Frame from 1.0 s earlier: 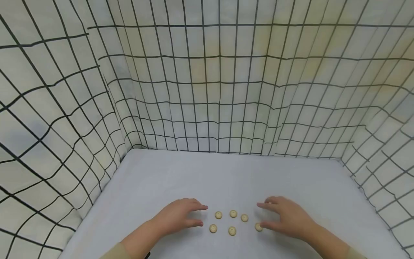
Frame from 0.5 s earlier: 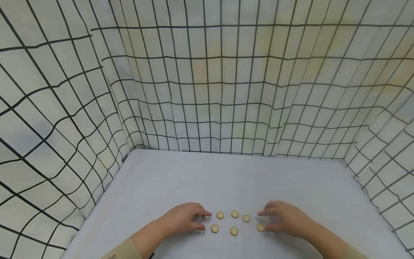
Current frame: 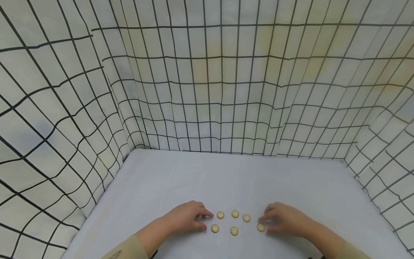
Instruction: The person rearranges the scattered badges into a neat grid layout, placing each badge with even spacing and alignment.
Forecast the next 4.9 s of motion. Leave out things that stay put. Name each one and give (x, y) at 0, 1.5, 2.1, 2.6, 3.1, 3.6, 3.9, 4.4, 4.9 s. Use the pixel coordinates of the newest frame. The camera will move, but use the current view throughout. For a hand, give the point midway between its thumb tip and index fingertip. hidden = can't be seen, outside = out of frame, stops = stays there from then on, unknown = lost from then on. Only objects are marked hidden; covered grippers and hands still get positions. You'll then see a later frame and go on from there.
round cream badge: (261, 227) (261, 227) (261, 228) (261, 228) (262, 228) (263, 227) (264, 226) (263, 218) (254, 205)
right hand: (253, 227) (252, 228) (251, 228) (252, 228) (252, 228) (253, 227) (254, 226) (252, 219) (244, 206)

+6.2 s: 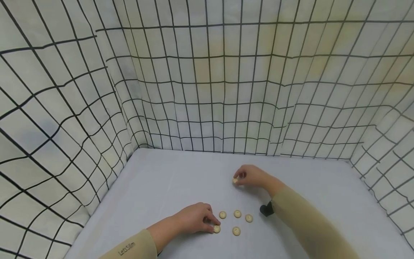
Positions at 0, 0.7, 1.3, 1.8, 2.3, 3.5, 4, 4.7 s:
round cream badge: (235, 181) (226, 175) stops
right hand: (227, 181) (218, 175) (215, 175) (215, 174) (219, 174) (239, 199) (241, 212) (239, 217)

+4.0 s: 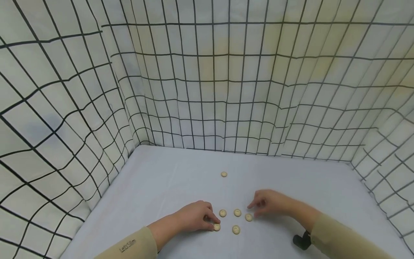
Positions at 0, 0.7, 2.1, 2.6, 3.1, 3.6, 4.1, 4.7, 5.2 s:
round cream badge: (249, 217) (249, 217) (249, 217) (250, 214) (251, 202) (247, 190) (245, 180) (243, 175) (241, 174)
right hand: (242, 211) (240, 216) (240, 217) (240, 214) (242, 202) (238, 190) (236, 180) (234, 175) (233, 174)

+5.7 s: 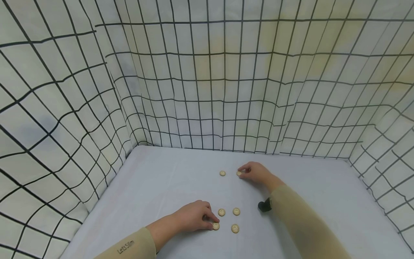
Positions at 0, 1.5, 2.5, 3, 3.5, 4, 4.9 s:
right hand: (231, 173) (230, 192) (227, 210) (227, 211) (228, 212) (228, 212) (231, 206)

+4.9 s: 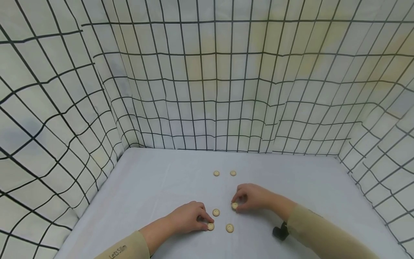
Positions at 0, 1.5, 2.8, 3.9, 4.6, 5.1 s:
round cream badge: (235, 206) (249, 181) (251, 173) stops
right hand: (226, 206) (240, 181) (242, 174) (242, 176) (238, 188) (231, 203)

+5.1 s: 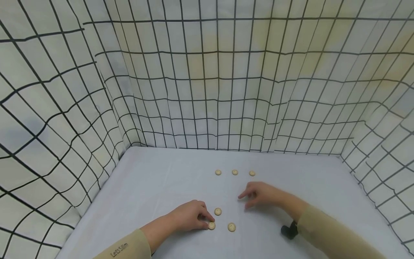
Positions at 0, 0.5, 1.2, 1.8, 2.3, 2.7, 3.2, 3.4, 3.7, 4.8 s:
round cream badge: (232, 227) (232, 227) (232, 227) (232, 227) (232, 227) (232, 226) (235, 216) (239, 211) (244, 204) (255, 184)
right hand: (233, 203) (226, 218) (222, 225) (223, 226) (223, 227) (223, 225) (227, 217) (231, 211) (235, 204) (246, 184)

